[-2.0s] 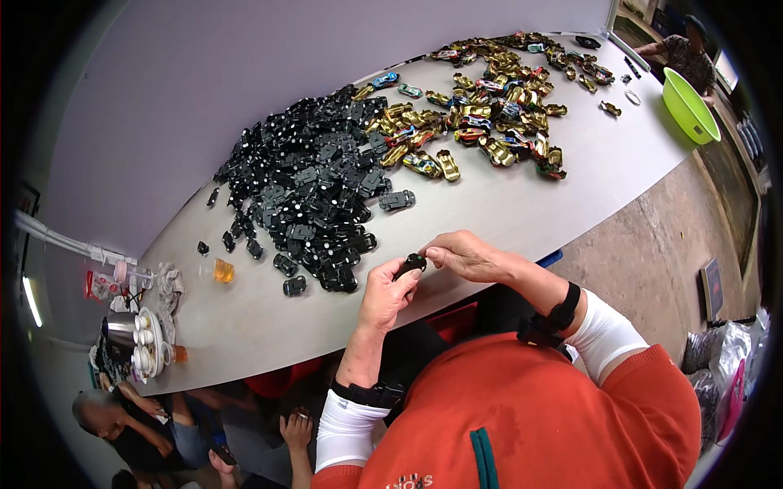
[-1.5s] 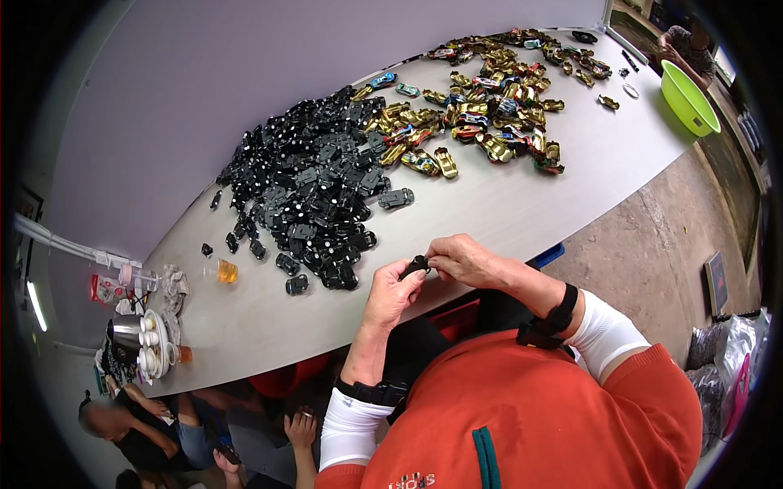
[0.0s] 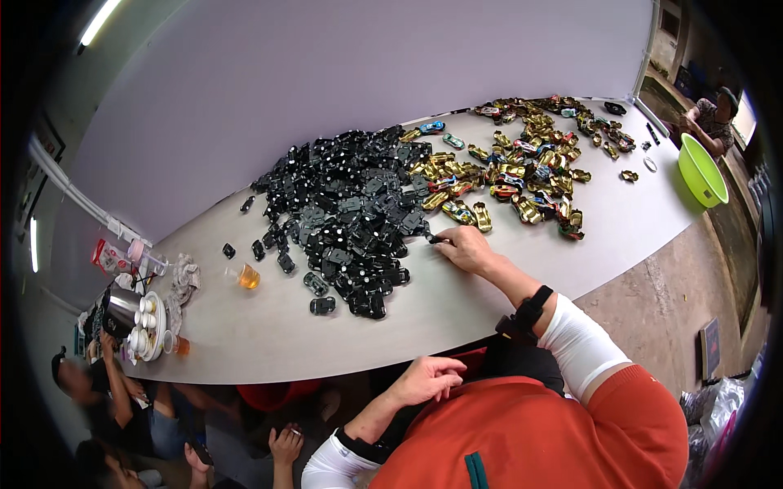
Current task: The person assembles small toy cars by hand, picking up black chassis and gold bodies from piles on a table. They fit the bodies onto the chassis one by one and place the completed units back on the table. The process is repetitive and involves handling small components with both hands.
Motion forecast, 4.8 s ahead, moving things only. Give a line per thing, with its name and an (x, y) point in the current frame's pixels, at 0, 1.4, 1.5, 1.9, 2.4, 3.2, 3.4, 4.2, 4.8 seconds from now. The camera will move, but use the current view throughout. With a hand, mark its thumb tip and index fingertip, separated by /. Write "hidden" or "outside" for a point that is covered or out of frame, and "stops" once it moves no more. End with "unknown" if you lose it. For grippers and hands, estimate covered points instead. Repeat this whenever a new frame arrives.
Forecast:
black car chassis: (438, 240) (435, 303) (434, 304) (435, 303) (432, 304) (428, 301) (432, 302) (443, 307) (431, 303)
green, white and gold car body: (482, 216) (489, 211) (487, 211) (487, 236) (488, 245) (452, 295) (450, 295) (446, 304) hidden
left hand: (456, 373)/(462, 364) (424, 304)/(424, 288) (425, 304)/(425, 288) (423, 304)/(426, 288) (421, 302)/(425, 289) (422, 304)/(418, 287) (426, 306)/(421, 288) (446, 315)/(442, 293) (423, 290)/(416, 299)
right hand: (438, 250)/(443, 245) (484, 230)/(493, 219) (487, 228)/(492, 222) (495, 242)/(500, 241) (493, 239)/(496, 225) (452, 304)/(450, 287) (452, 307)/(451, 288) (456, 315)/(444, 301) (452, 303)/(452, 302)

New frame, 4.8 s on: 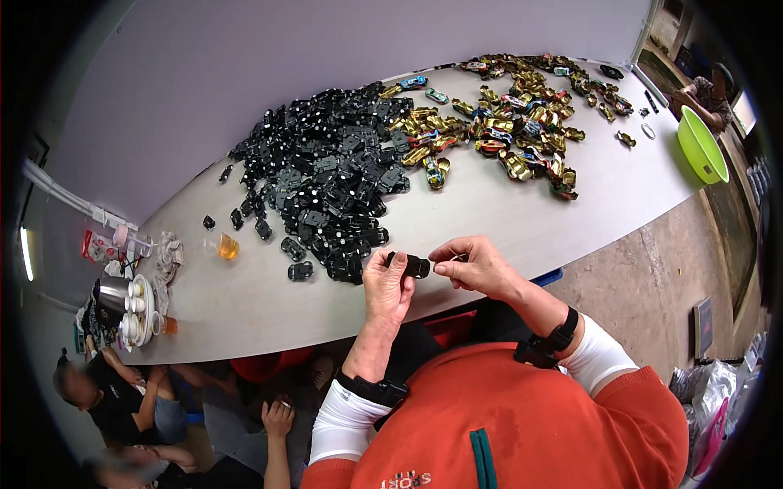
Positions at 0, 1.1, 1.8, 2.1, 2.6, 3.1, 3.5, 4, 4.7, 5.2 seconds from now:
black car chassis: (410, 265) (407, 256) (417, 256) (414, 257) (427, 262) (430, 264) (430, 267) (429, 271) (440, 328) hidden
left hand: (402, 251)/(396, 262) (404, 248)/(395, 252) (419, 247)/(406, 254) (418, 245)/(410, 248) (428, 260)/(431, 248) (432, 265)/(435, 259) (433, 266)/(436, 260) (431, 271)/(434, 264) (440, 325)/(449, 315) (440, 359)/(441, 339)
right hand: (434, 265)/(434, 264) (441, 257)/(431, 262) (442, 255)/(437, 256) (444, 254)/(440, 255) (446, 244)/(445, 252) (446, 258)/(442, 260) (449, 261)/(443, 267) (443, 260)/(441, 266) (582, 181)/(587, 166) (494, 166)/(496, 145)

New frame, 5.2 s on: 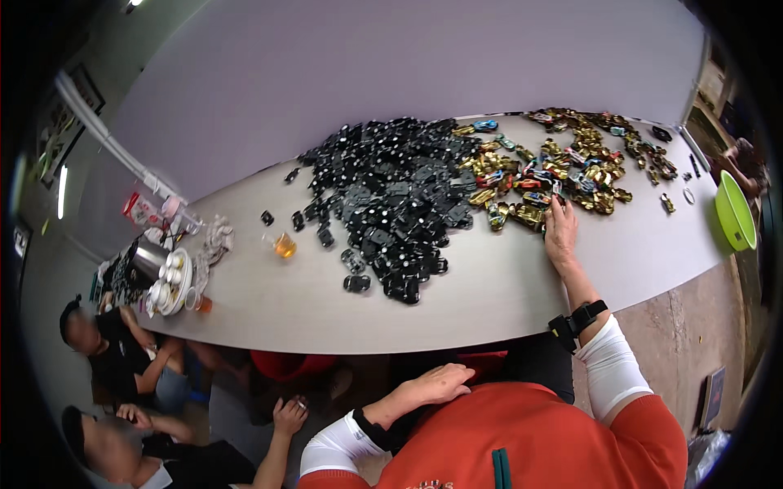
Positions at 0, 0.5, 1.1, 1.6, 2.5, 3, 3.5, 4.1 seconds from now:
black car chassis: hidden (379, 273) (446, 299) (469, 324) (472, 314) (472, 311) (464, 298) (477, 302)
blue and gold car body: hidden hidden hidden hidden (538, 266) (535, 259) (490, 292) (484, 301)
left hand: (467, 388)/(472, 371) (400, 293)/(392, 274) (443, 307)/(453, 291) (458, 321)/(468, 317) (464, 310)/(476, 303) (462, 309)/(474, 292) (460, 301)/(461, 282) (477, 315)/(474, 291)
right hand: (547, 215)/(552, 196) (572, 220)/(569, 206) (475, 290)/(473, 293) (466, 315)/(459, 310) (541, 262)/(539, 257) (530, 267)/(541, 259) (491, 300)/(496, 285) (488, 313)/(488, 291)

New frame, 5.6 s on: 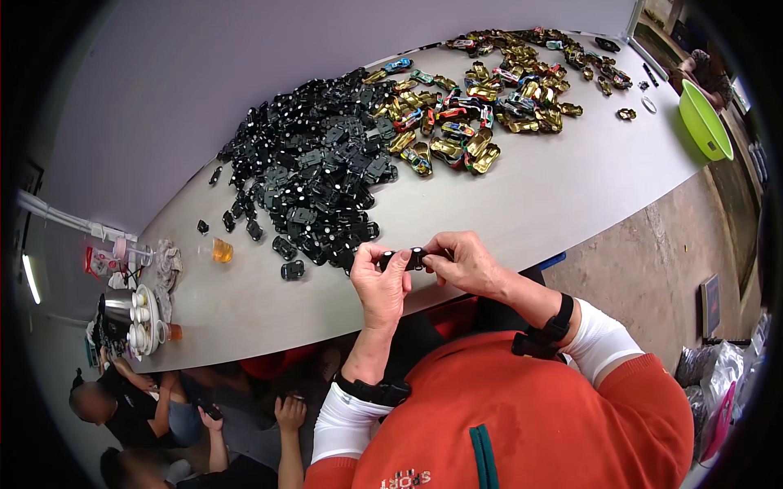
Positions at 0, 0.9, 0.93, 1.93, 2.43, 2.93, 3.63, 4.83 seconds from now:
black car chassis: (404, 259) (404, 256) (404, 256) (410, 259) (422, 267) (421, 266) (438, 345) hidden
left hand: (405, 249)/(389, 257) (402, 247)/(387, 255) (403, 247)/(388, 255) (414, 256)/(410, 242) (426, 269)/(429, 258) (424, 266)/(426, 254) (440, 337)/(444, 333) (369, 261)/(372, 243)
right hand: (426, 260)/(423, 260) (433, 258)/(422, 262) (433, 258)/(423, 263) (437, 246)/(435, 249) (437, 257)/(434, 251) (439, 257)/(430, 258) (463, 223)/(457, 229) (429, 174)/(446, 159)

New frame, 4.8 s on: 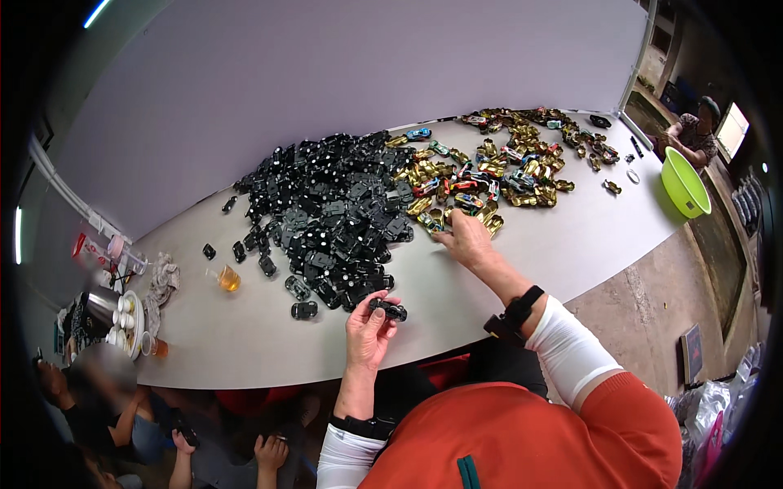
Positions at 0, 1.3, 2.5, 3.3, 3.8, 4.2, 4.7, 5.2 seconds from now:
black car chassis: (388, 309) (390, 319) (388, 311) (402, 314) (411, 319) (410, 311) (426, 315) (430, 322)
green, yellow and gold car body: (434, 224) (418, 292) (416, 303) (407, 312) (415, 315) (415, 308) (431, 311) (433, 318)
left hand: (382, 309)/(384, 294) (379, 310)/(393, 292) (382, 315)/(380, 294) (407, 321)/(399, 296) (416, 327)/(408, 299) (409, 320)/(405, 292) (428, 323)/(425, 298) (432, 329)/(430, 303)
right hand: (438, 237)/(454, 225) (424, 305)/(417, 292) (418, 316)/(414, 301) (417, 327)/(400, 298) (426, 331)/(410, 304) (425, 327)/(416, 298) (436, 328)/(428, 304) (442, 334)/(444, 318)

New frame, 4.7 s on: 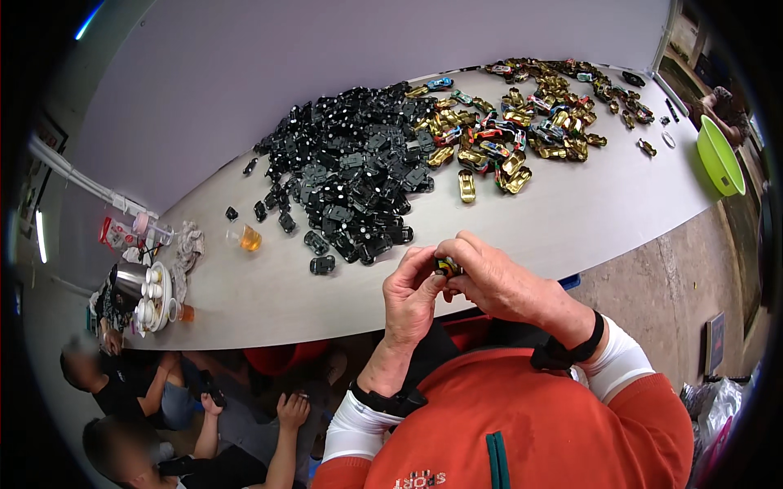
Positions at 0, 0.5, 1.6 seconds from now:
right hand: (453, 284)/(444, 257) (458, 291)/(460, 273) (456, 281)/(445, 259)

